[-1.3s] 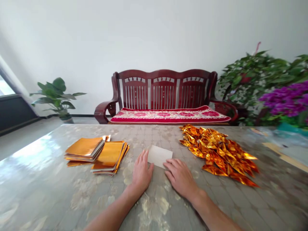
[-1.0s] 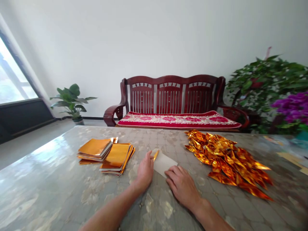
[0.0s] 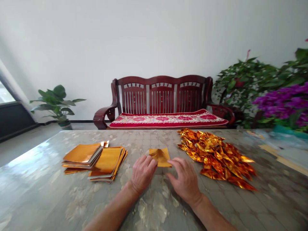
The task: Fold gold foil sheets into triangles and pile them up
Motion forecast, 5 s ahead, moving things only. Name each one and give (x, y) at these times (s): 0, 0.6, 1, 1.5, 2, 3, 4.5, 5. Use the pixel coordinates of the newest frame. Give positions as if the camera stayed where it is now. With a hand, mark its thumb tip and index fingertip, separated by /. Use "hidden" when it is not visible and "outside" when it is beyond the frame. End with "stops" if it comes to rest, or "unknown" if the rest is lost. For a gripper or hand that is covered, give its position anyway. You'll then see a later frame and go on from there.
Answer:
gold foil sheet with white back: (160, 157) (158, 165) (158, 164) (159, 165) stops
left hand: (155, 163)/(155, 167) (154, 179)/(156, 179) (156, 176)/(154, 179) (153, 173)/(151, 177) (150, 172)/(148, 177) (151, 172)/(147, 176) (157, 178)/(158, 179) (159, 187)/(161, 180)
right hand: (169, 169)/(169, 161) (163, 176)/(159, 174) (160, 179)/(158, 175) (164, 174)/(163, 176) (165, 172)/(167, 176) (167, 171)/(171, 176) (169, 171)/(171, 176) (170, 174)/(172, 178)

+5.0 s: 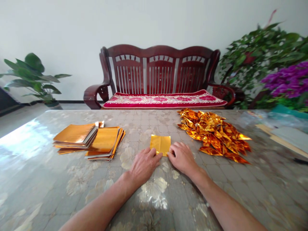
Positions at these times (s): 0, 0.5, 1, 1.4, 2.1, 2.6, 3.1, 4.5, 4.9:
gold foil sheet with white back: (160, 145) (160, 145) (160, 145) (161, 147) (157, 149) (157, 149) (156, 153) (159, 148) (159, 147)
left hand: (159, 163)/(161, 157) (160, 166)/(160, 157) (151, 161)/(151, 160) (154, 159)/(154, 162) (163, 165)/(162, 167) (162, 163)/(167, 158) (157, 154)/(164, 145) (155, 153)/(155, 156) (154, 150)/(153, 153)
right hand: (170, 152)/(172, 155) (165, 151)/(167, 146) (173, 147)/(172, 146) (171, 152)/(174, 150) (170, 150)/(173, 149) (171, 150)/(170, 148) (167, 156)/(164, 150) (166, 154)/(164, 154) (166, 150)/(164, 151)

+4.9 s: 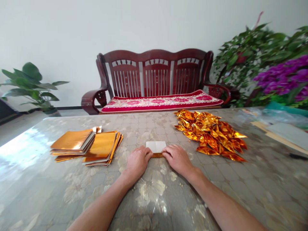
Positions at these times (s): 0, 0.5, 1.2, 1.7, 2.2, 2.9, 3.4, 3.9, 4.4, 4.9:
left hand: (151, 153)/(151, 156) (150, 150)/(148, 156) (151, 153)/(149, 158) (149, 154)/(147, 159) (149, 154)/(146, 157) (149, 152)/(145, 155) (150, 153)/(145, 154) (150, 154)/(146, 152) (154, 163)/(157, 159) (146, 166)/(149, 156)
right hand: (164, 152)/(162, 153) (163, 151)/(161, 152) (163, 153)/(163, 154) (163, 152)/(166, 156) (164, 152)/(167, 156) (164, 153)/(168, 156) (164, 153)/(168, 156) (165, 153)/(169, 155) (162, 157)/(160, 157) (169, 160)/(165, 157)

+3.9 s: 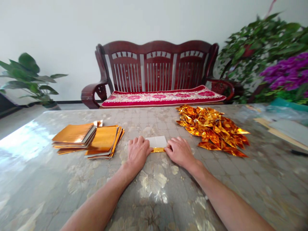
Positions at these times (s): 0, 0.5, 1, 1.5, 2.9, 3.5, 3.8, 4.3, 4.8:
gold foil sheet with white back: (157, 144) (156, 143) (157, 144) (157, 148) (163, 152) (162, 150) (161, 148) (160, 146) (159, 146)
left hand: (152, 148)/(147, 146) (156, 157)/(159, 153) (148, 160)/(151, 150) (146, 149)/(150, 143) (154, 156)/(157, 156) (162, 161)/(159, 155) (155, 154)/(157, 154) (157, 150)/(155, 153) (152, 147)/(152, 150)
right hand: (166, 147)/(170, 150) (163, 151)/(162, 152) (171, 154)/(167, 152) (162, 162)/(159, 166) (179, 154)/(167, 147) (169, 150)/(170, 152) (168, 149)/(169, 153) (167, 147)/(165, 148) (165, 143)/(163, 141)

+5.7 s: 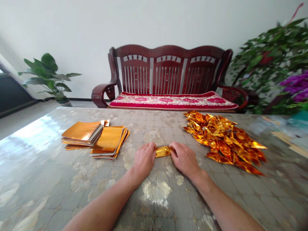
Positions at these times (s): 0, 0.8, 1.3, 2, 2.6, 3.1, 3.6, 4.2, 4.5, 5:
left hand: (154, 151)/(155, 150) (153, 151)/(155, 151) (153, 151)/(155, 152) (153, 151)/(155, 152) (158, 153)/(156, 151) (159, 158)/(158, 159) (159, 158)/(157, 156) (156, 153)/(154, 159) (155, 153)/(157, 156) (154, 153)/(153, 159)
right hand: (173, 150)/(170, 149) (172, 148)/(169, 148) (173, 147)/(172, 151) (174, 152)/(174, 155) (174, 151)/(173, 154) (176, 156)/(170, 154) (175, 158)/(169, 155) (171, 150)/(168, 152) stops

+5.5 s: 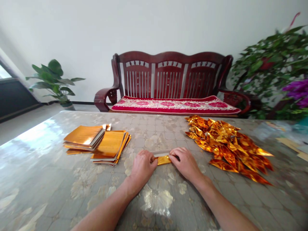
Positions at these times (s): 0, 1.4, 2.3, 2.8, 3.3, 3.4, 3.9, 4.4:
left hand: (155, 159)/(153, 164) (152, 157)/(151, 161) (154, 156)/(156, 154) (161, 165)/(165, 160) (159, 167)/(163, 162) (159, 168)/(163, 162) (157, 171)/(163, 161) (159, 171)/(163, 167)
right hand: (171, 154)/(171, 158) (171, 155)/(172, 158) (171, 155)/(173, 158) (172, 154)/(175, 154) (174, 154)/(175, 156) (172, 156)/(173, 158) (166, 175)/(164, 157) (173, 165)/(173, 151)

